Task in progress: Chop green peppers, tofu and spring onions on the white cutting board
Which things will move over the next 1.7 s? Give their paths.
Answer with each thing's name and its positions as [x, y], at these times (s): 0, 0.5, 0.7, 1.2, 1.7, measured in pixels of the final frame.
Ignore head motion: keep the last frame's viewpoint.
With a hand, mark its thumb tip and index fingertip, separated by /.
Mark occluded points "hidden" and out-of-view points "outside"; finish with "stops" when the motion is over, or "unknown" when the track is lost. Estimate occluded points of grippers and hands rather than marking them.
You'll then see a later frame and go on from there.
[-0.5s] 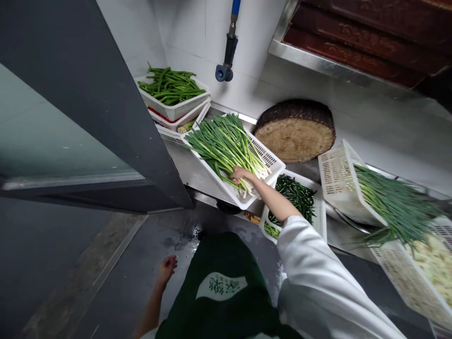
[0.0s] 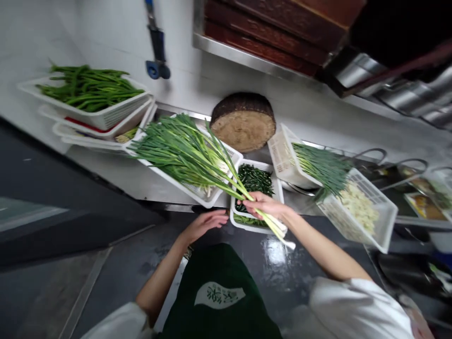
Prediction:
bunch of spring onions: [230, 186] [363, 247] [449, 275] outside outside
left hand: [221, 222]/[225, 214] [400, 258]/[382, 252] outside/[450, 278] outside outside
right hand: [241, 204]/[241, 205] [374, 303]/[351, 299] outside/[395, 326] outside outside

